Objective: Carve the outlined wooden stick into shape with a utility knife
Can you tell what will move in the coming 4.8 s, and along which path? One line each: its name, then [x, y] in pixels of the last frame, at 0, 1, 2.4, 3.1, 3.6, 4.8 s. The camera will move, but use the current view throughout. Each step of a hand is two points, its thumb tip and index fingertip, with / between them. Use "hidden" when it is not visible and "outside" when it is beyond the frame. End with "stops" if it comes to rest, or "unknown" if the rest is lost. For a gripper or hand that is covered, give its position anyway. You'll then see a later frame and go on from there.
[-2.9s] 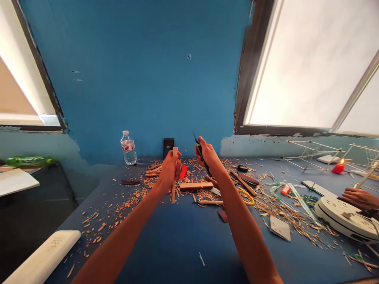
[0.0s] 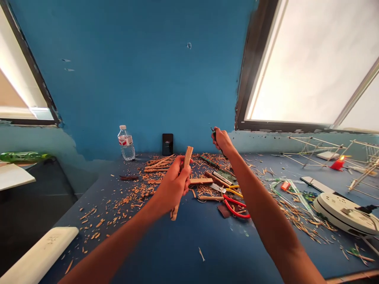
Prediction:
wooden stick with black outline: [182, 181] [179, 182] [168, 164] [173, 175] [173, 176] [179, 173]
green and black utility knife: [219, 142] [197, 164] [194, 139] [191, 155] [188, 157] [191, 153]
left hand: [193, 163]/[193, 165] [201, 164]/[188, 165] [178, 145]/[177, 148] [191, 153]/[181, 159] [192, 151]/[183, 156] [188, 151]/[185, 151]
right hand: [206, 128]/[208, 130] [197, 152]/[210, 170] [187, 122]/[186, 137] [195, 144]/[201, 162] [190, 145]/[193, 164] [186, 152]/[190, 152]

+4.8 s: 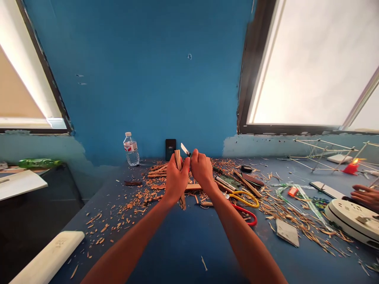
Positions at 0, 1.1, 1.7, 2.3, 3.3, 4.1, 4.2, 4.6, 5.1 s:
wooden stick with black outline: [180, 177] [175, 175] [175, 173] [167, 182] [181, 166] [166, 222] [167, 222] [164, 221] [170, 225]
green and black utility knife: [192, 157] [194, 156] [204, 154] [188, 160] hidden [215, 225] [212, 224] [214, 228] [216, 228]
left hand: [188, 156]/[186, 155] [188, 154]/[186, 154] [185, 153]/[188, 157] [184, 158]/[178, 155] [193, 155]/[190, 153] [181, 228]/[193, 221] [178, 228]/[189, 217] [160, 221]/[167, 214] [162, 218]/[172, 222]
right hand: [187, 156]/[191, 157] [199, 148]/[198, 162] [195, 142]/[197, 146] [189, 145]/[195, 167] unknown

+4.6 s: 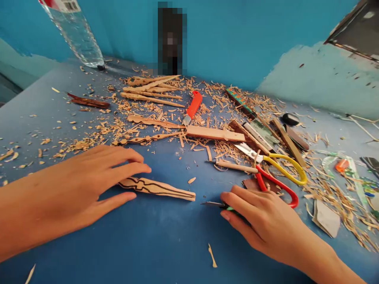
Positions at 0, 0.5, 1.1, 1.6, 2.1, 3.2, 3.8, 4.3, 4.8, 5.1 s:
wooden stick with black outline: [142, 185] [154, 201] [161, 217] [157, 214] outside [179, 238] [172, 214] [117, 269] hidden hidden
green and black utility knife: [231, 207] [239, 215] [189, 199] [223, 207] hidden [220, 266] [218, 233] hidden hidden hidden
left hand: [135, 187]/[150, 172] [138, 186]/[158, 193] [150, 204]/[162, 206] [147, 192]/[155, 201] outside/[163, 278] [168, 260]/outside [163, 249]/[157, 270] unknown
right hand: [224, 211]/[228, 212] [225, 217]/[234, 219] [174, 198]/[200, 199] [212, 214]/[212, 205] unknown

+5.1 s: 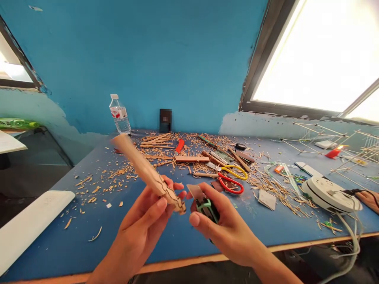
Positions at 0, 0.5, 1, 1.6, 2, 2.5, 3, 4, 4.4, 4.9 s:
wooden stick with black outline: [151, 177] [163, 211] [180, 173] [184, 126] [176, 121] [167, 117] [165, 115] [161, 126] [157, 109] [158, 105]
green and black utility knife: [205, 208] [217, 177] [215, 183] [206, 146] [194, 132] [188, 125] [191, 131] [180, 130] [197, 127] [228, 111]
left hand: [166, 193]/[170, 183] [165, 192]/[187, 197] [189, 179]/[187, 179] [209, 144]/[195, 138] unknown
right hand: [196, 213]/[189, 203] [202, 166]/[197, 170] [203, 172]/[203, 181] [203, 147]/[210, 147] [196, 124]/[198, 131] [184, 120]/[190, 129] [188, 126]/[191, 132] [184, 135]/[183, 132] [192, 110]/[189, 122] [210, 108]/[216, 120]

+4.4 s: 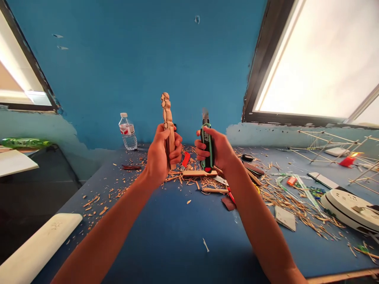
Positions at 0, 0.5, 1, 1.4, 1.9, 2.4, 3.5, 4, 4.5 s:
wooden stick with black outline: [169, 131] [175, 132] [181, 138] [184, 139] [178, 145] [184, 142] [187, 141] [187, 142] hidden
green and black utility knife: [207, 144] [240, 132] [209, 158] [208, 157] [192, 146] [218, 136] [209, 153] [209, 153] [200, 142]
left hand: [176, 130]/[175, 132] [178, 134]/[185, 133] [211, 156]/[193, 151] [207, 152]/[193, 157] [191, 140]/[189, 147] [198, 145]/[186, 144] [210, 158]/[191, 143] [207, 156]/[190, 144] unknown
right hand: [201, 128]/[198, 139] [222, 129]/[228, 139] [207, 159]/[214, 162] [204, 150]/[211, 158] [196, 147]/[195, 147] [200, 136]/[211, 145] [201, 153]/[208, 155] [199, 149]/[206, 153] [194, 140]/[200, 145]

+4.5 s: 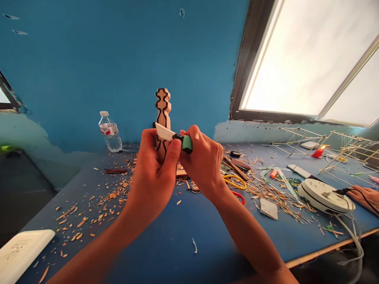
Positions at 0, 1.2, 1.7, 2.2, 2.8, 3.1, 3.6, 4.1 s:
wooden stick with black outline: hidden [163, 145] [156, 146] [174, 158] [169, 180] [161, 201] [162, 216] [164, 228]
green and black utility knife: [186, 143] [180, 149] [197, 142] [302, 126] [213, 191] [208, 194] [188, 204] [174, 212]
right hand: [180, 141]/[186, 146] [177, 142]/[182, 150] [185, 146]/[194, 148] [283, 112]/[283, 125] [215, 191]/[210, 191] [200, 199]/[201, 192] [179, 209]/[187, 211] [166, 214]/[179, 215]

